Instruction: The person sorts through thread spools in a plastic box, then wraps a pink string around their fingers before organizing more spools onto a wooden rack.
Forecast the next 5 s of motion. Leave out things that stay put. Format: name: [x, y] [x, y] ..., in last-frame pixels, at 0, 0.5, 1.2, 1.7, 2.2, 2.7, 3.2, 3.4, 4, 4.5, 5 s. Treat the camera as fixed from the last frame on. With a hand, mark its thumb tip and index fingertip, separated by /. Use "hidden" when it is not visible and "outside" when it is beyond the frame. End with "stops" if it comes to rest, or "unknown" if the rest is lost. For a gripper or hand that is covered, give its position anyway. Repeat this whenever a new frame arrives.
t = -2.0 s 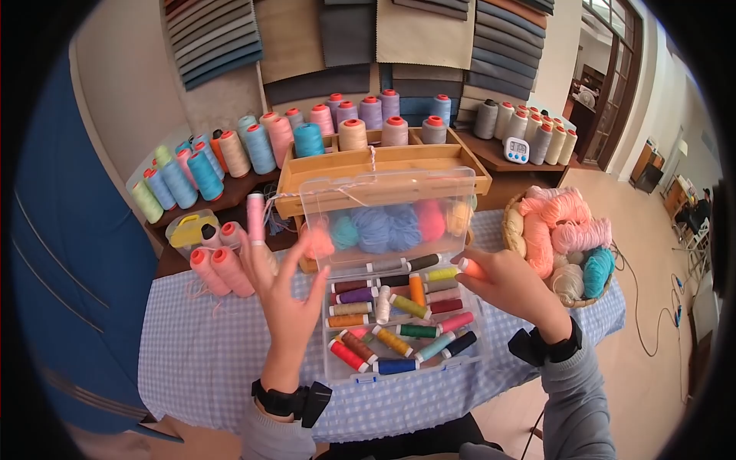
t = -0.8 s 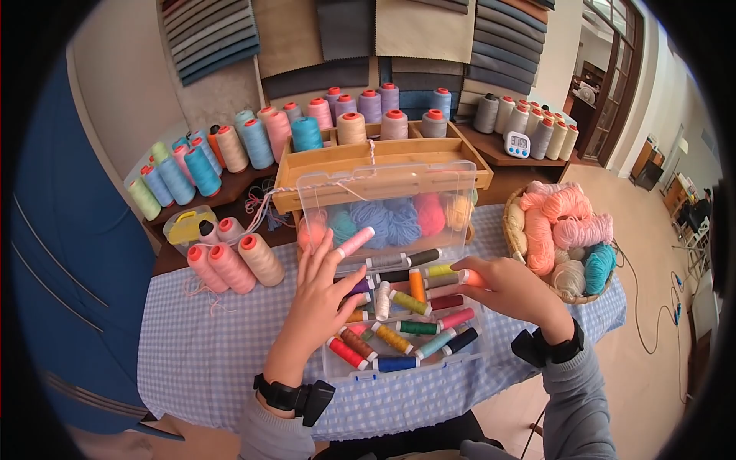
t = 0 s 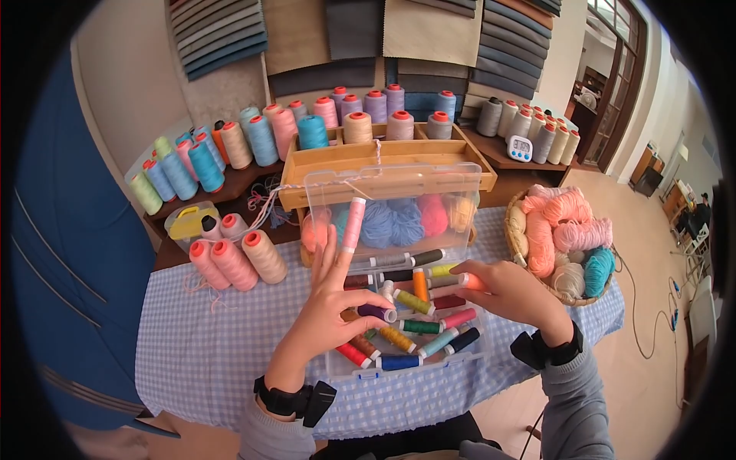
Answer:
light pink thread spool: [353, 224] [253, 201] [248, 210] [253, 211] [248, 213] [225, 209] [196, 214] [152, 222] [141, 233] [286, 252] [323, 259]
salmon thread spool: [471, 282] [414, 296] [336, 310] hidden hidden hidden hidden hidden hidden hidden hidden
purple thread spool: [376, 312] [281, 293] [312, 279] [315, 278] [304, 277] [282, 270] [245, 276] [182, 306] [161, 314] [266, 282] [306, 270]
dark brown thread spool: [358, 281] [358, 281] hidden hidden hidden hidden [314, 310] [288, 347] [281, 362] [342, 287] [344, 283]
left hand: [383, 322]/[386, 306] [269, 306]/[280, 277] [325, 287]/[318, 273] [326, 283]/[322, 270] [322, 283]/[313, 272] [298, 280]/[290, 266] [259, 286]/[255, 261] [167, 322]/[185, 267] [150, 328]/[169, 270] [258, 268]/[272, 245] [314, 273]/[315, 258]
right hand: [464, 292]/[464, 275] [416, 306]/[398, 277] [354, 318]/[349, 300] [346, 324]/[343, 306] [357, 289]/[344, 264] [351, 297]/[342, 273] [328, 320]/[314, 301] [303, 352]/[290, 342] [290, 369]/[289, 361] [337, 301]/[352, 288] [346, 295]/[346, 277]

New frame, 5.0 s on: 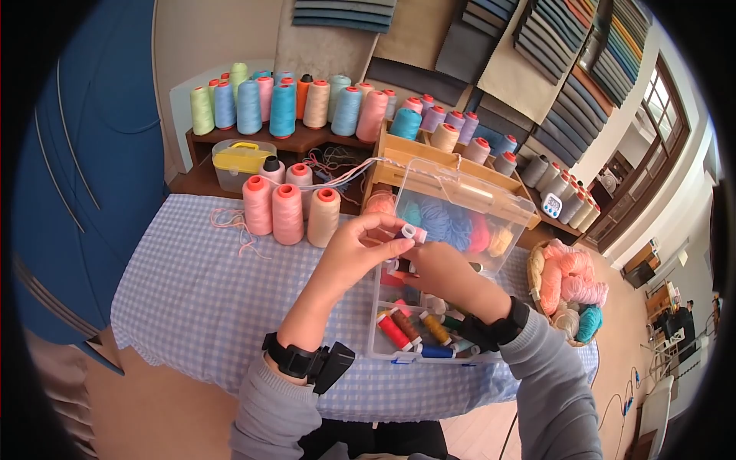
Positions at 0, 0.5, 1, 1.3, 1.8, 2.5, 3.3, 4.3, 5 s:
light pink thread spool: [419, 235] [408, 221] [404, 216] [404, 217] [406, 218] [405, 220] [408, 222] [435, 260] [437, 259]
purple thread spool: [403, 239] [392, 229] [387, 227] [387, 227] [388, 227] [387, 228] [390, 229] [417, 265] [422, 263]
dark brown thread spool: [405, 266] [399, 262] [395, 276] stops
ochre thread spool: hidden hidden hidden [400, 268] [409, 277] [397, 289] [400, 292] stops
bright orange thread spool: hidden hidden hidden hidden hidden hidden hidden [466, 301] [464, 284]
black thread spool: [442, 272] [442, 272] [442, 272] [442, 272] [442, 272] [442, 272] [442, 272] [442, 272] [458, 278]
left hand: [408, 244]/[408, 232] [398, 226]/[397, 213] [393, 219]/[391, 210] [395, 223]/[389, 205] [396, 222]/[393, 202] [396, 222]/[393, 204] [394, 221]/[393, 214] [426, 262]/[427, 252] [428, 259]/[431, 251]
right hand: [402, 277]/[406, 261] [404, 271]/[406, 243] [408, 287]/[411, 266] [396, 283]/[402, 264] [419, 289]/[416, 267] [400, 288]/[399, 269] [404, 307]/[397, 294] [451, 304]/[450, 289] [483, 299]/[478, 293]

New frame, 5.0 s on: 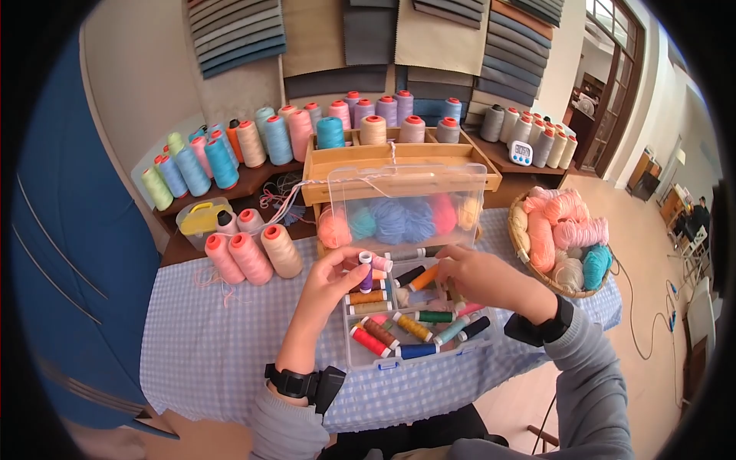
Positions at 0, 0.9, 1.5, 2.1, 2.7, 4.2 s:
light pink thread spool: [381, 263] [382, 263] [392, 264] [394, 238] [388, 230] [378, 221]
purple thread spool: [366, 273] [367, 272] [378, 276] [388, 305] [391, 315] [447, 257]
bright orange thread spool: [424, 277] [411, 276] [408, 279] [414, 280] stops
left hand: [369, 267]/[373, 257] [366, 264]/[371, 257] [375, 268]/[378, 260] [387, 301]/[389, 285] [389, 319]/[393, 303] [397, 312]/[383, 235]
right hand: [454, 284]/[447, 280] [435, 287]/[429, 269] [424, 290]/[424, 279] [428, 266]/[419, 250] [422, 256]/[417, 248] [459, 266]/[450, 255]

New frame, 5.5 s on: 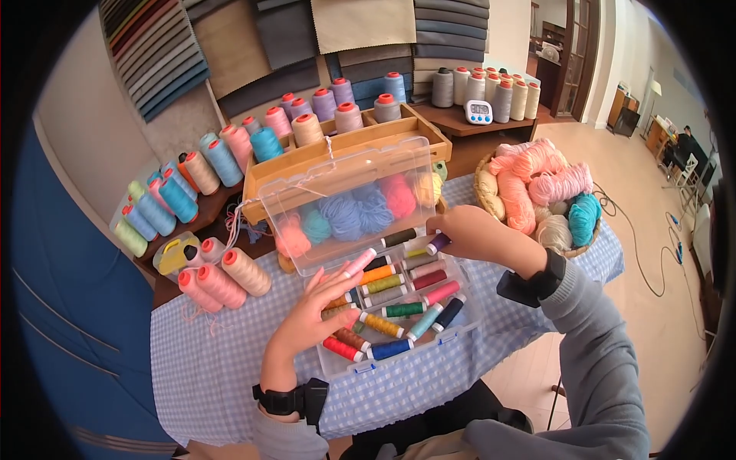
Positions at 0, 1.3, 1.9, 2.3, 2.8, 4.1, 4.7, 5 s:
light pink thread spool: [358, 263] [362, 265] [349, 296] [328, 308] [324, 312] [329, 315] stops
purple thread spool: [438, 243] [463, 293] [469, 287] [457, 287] [468, 291] [461, 295] [450, 316] [449, 292]
hot pink thread spool: [442, 293] [442, 293] [442, 293] [442, 293] [442, 293] [436, 288] [429, 307] [430, 284]
pale teal thread spool: [424, 322] [424, 322] [424, 322] [424, 322] [424, 322] [412, 322] [399, 324] [394, 323]
left hand: [360, 316]/[363, 277] [360, 316]/[367, 283] [345, 291]/[351, 276] [338, 289]/[346, 276] [338, 295]/[350, 280] [343, 296]/[353, 286] stops
right hand: [440, 246]/[437, 236] [467, 298]/[456, 282] [469, 292]/[466, 275] [460, 289]/[460, 274] [470, 295]/[470, 276] [458, 304]/[469, 291] [448, 321]/[456, 304] [449, 302]/[462, 292]

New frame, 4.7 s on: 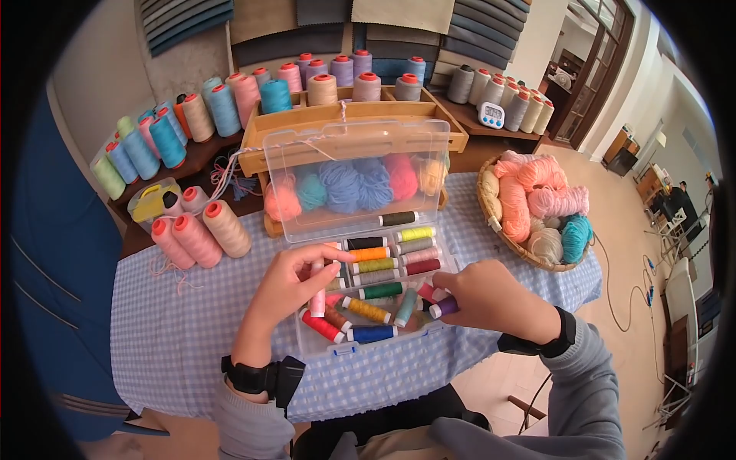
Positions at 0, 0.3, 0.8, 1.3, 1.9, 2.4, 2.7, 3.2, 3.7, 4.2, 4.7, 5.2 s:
light pink thread spool: [317, 289] [319, 290] [318, 290] [318, 290] [319, 290] [319, 291] [325, 290] [343, 205] [345, 211] [332, 216] [330, 230] [285, 284]
purple thread spool: [445, 307] [444, 282] [451, 285] [436, 285] [444, 275] [442, 289] [442, 298] hidden hidden hidden hidden hidden
hot pink thread spool: [430, 293] [431, 270] [439, 270] [428, 303] [422, 301] stops
left hand: [337, 271]/[350, 260] [337, 269]/[349, 260] [338, 271]/[350, 260] [338, 270]/[350, 260] [338, 269]/[350, 261] [338, 271]/[350, 260] [337, 269]/[350, 257] [327, 266]/[345, 206] [321, 272]/[352, 212] [302, 254]/[342, 214] [268, 228]/[321, 219] [259, 220]/[313, 225]
right hand: [441, 312]/[452, 296] [443, 293]/[456, 285] [446, 296]/[465, 288] [429, 296]/[436, 267] [439, 287]/[458, 262] [441, 290]/[457, 287] [439, 277]/[451, 277] [413, 310]/[404, 295] [390, 311]/[371, 295] [386, 306]/[379, 286] [389, 301]/[382, 282] [383, 317]/[368, 310]

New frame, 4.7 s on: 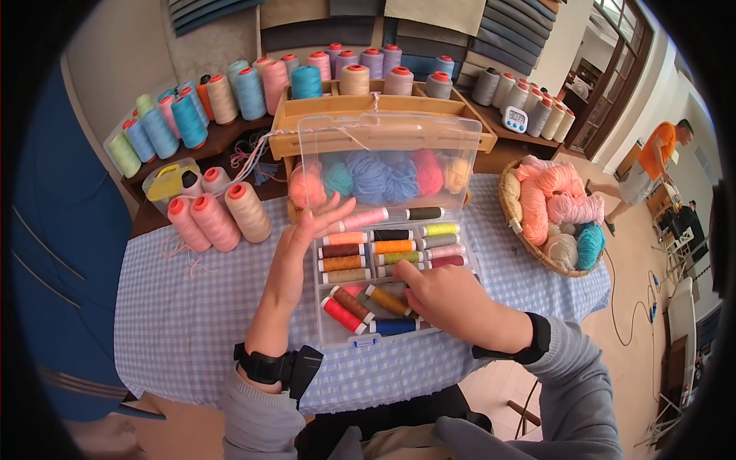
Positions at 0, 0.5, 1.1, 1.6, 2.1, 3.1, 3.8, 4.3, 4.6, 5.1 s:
light pink thread spool: [363, 219] [312, 270] [311, 271] [314, 271] [318, 270] [325, 279] [371, 314] [374, 312] [375, 310] [351, 302]
emerald green thread spool: hidden hidden hidden hidden hidden [439, 295] [411, 306] [411, 306] [417, 303] [435, 298]
mustard yellow thread spool: [388, 300] [380, 292] hidden hidden hidden [424, 299] [395, 307] stops
royal blue thread spool: [394, 327] [394, 327] [394, 327] [395, 322] [398, 305] [415, 309] [383, 309] stops
left hand: [302, 211]/[353, 208] [292, 203]/[344, 212] [305, 207]/[347, 231] [309, 206]/[349, 236] [312, 205]/[349, 221] [332, 217]/[360, 227] [387, 279]/[401, 288] [385, 278]/[401, 283] [383, 277]/[399, 278] [361, 264]/[384, 266]
right hand: [414, 294]/[409, 274] [407, 310]/[393, 301] [409, 304]/[398, 293] [395, 334]/[393, 312] [393, 313]/[394, 293] [452, 301]/[454, 288] [456, 302]/[453, 289] [473, 286]/[468, 276] [437, 330]/[421, 318] [473, 206]/[453, 208]

